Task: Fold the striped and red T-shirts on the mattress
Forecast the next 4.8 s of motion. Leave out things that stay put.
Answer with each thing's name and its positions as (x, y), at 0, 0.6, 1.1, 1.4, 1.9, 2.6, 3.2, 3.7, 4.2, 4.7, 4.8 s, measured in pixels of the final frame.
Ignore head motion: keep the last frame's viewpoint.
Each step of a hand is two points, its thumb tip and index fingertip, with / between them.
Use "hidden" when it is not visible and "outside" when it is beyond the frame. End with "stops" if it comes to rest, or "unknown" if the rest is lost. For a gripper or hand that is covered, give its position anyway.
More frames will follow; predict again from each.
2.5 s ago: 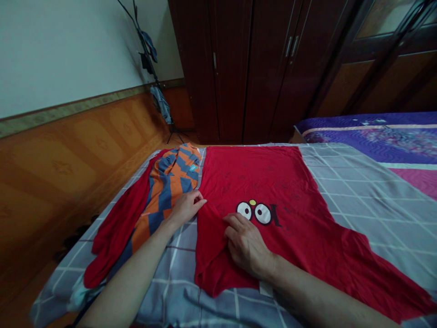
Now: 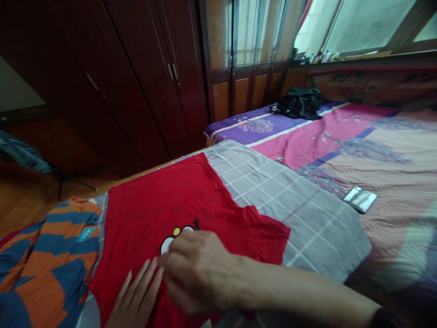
red T-shirt with cartoon eyes print: (174, 232) (174, 235) (163, 237) stops
left hand: (161, 319)/(164, 278) (259, 289)/(263, 250) (225, 226)/(223, 212) (235, 240)/(228, 209) (230, 215)/(237, 211) (227, 211)/(234, 202) (230, 207)/(237, 194) (231, 208)/(229, 193) (226, 211)/(227, 200) (225, 232)/(232, 206) (224, 231)/(230, 205)
right hand: (169, 276)/(171, 272) (282, 231)/(286, 235) (233, 269)/(223, 267) (257, 273)/(244, 258) (267, 269)/(259, 252) (274, 271)/(266, 269) (272, 272)/(262, 267) (267, 280)/(255, 271) (265, 278)/(253, 267) (265, 282)/(252, 269) (265, 283)/(251, 272)

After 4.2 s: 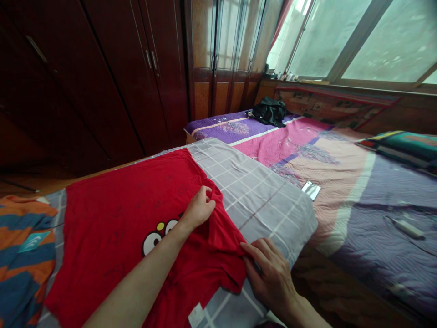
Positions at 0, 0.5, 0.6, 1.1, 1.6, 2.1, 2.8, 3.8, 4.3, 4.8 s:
red T-shirt with cartoon eyes print: (149, 231) (150, 231) (151, 230) (150, 231) (150, 230) (149, 230) (149, 231) (152, 226) (154, 221) (154, 211)
left hand: (212, 202)/(213, 192) (213, 221)/(218, 197) (211, 220)/(216, 197) (226, 219)/(232, 215) (211, 204)/(212, 200) (214, 200)/(217, 193) (235, 214)/(225, 191) (220, 177)/(206, 167) (195, 167)/(191, 159) (198, 167)/(192, 161)
right hand: (249, 255)/(239, 247) (250, 258)/(238, 249) (249, 259)/(238, 252) (232, 265)/(223, 259) (216, 254)/(210, 245) (210, 261)/(212, 259) (226, 268)/(218, 257) unknown

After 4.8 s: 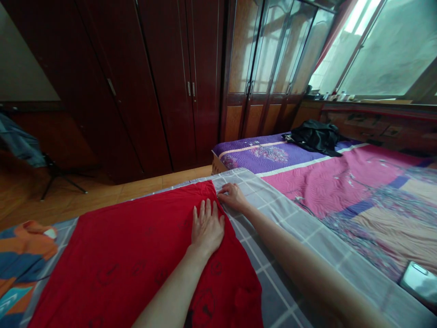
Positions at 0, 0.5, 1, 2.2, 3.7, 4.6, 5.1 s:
left hand: (222, 216)/(215, 203) (222, 215)/(214, 203) (223, 215)/(215, 202) (223, 216)/(220, 203) (225, 217)/(217, 204) (236, 227)/(216, 204) unknown
right hand: (221, 194)/(220, 195) (218, 199)/(215, 199) (225, 194)/(223, 196) (220, 193)/(218, 193) (228, 212)/(217, 205) (234, 214)/(232, 217) (240, 237)/(239, 240)

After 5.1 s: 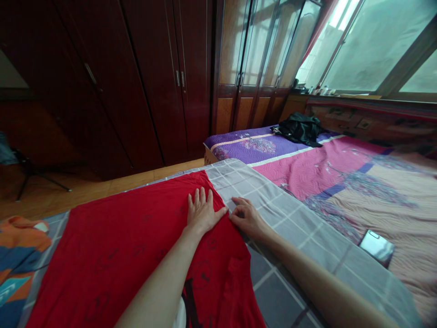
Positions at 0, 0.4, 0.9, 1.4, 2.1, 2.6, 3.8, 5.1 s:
red T-shirt with cartoon eyes print: (150, 266) (150, 269) (151, 272) (158, 312) (162, 316) (162, 316) outside (163, 282)
right hand: (232, 218)/(231, 220) (235, 219)/(233, 221) (231, 221)/(229, 215) (228, 232)/(227, 210) outside outside outside (204, 204)/(200, 198)

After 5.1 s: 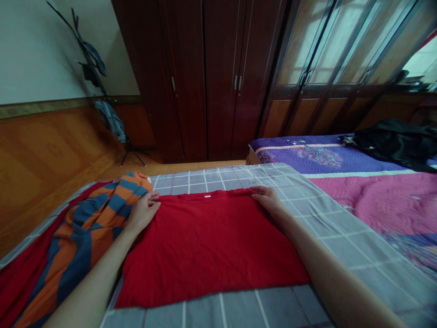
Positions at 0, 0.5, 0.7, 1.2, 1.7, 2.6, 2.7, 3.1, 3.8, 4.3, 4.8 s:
left hand: (162, 202)/(161, 195) (202, 239)/(205, 216) unknown
right hand: (252, 196)/(248, 190) (256, 203)/(251, 194) (260, 208)/(259, 204) (271, 218)/(269, 222) (265, 192)/(263, 191) (230, 217)/(234, 203) (230, 218)/(233, 203) (230, 217)/(234, 202) (230, 216)/(234, 202) (195, 273)/(196, 241) (267, 268)/(271, 238)

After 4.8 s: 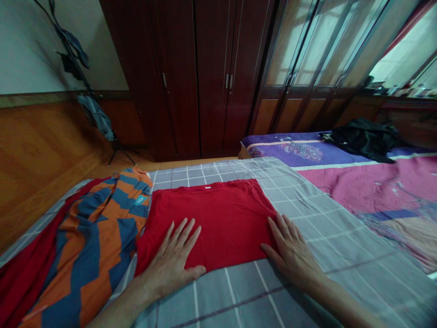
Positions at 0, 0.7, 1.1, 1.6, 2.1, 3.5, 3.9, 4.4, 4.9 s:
red T-shirt with cartoon eyes print: (212, 223) (212, 223) (212, 223) (212, 223) (212, 223) (214, 224) (190, 228) (178, 228) (205, 227)
right hand: (263, 243)/(266, 219) (239, 207)/(245, 192) (219, 195)/(223, 183) (233, 217)/(234, 201) (241, 211)/(242, 196) (270, 216)/(268, 218) (211, 199)/(206, 196) (175, 235)/(176, 222) unknown

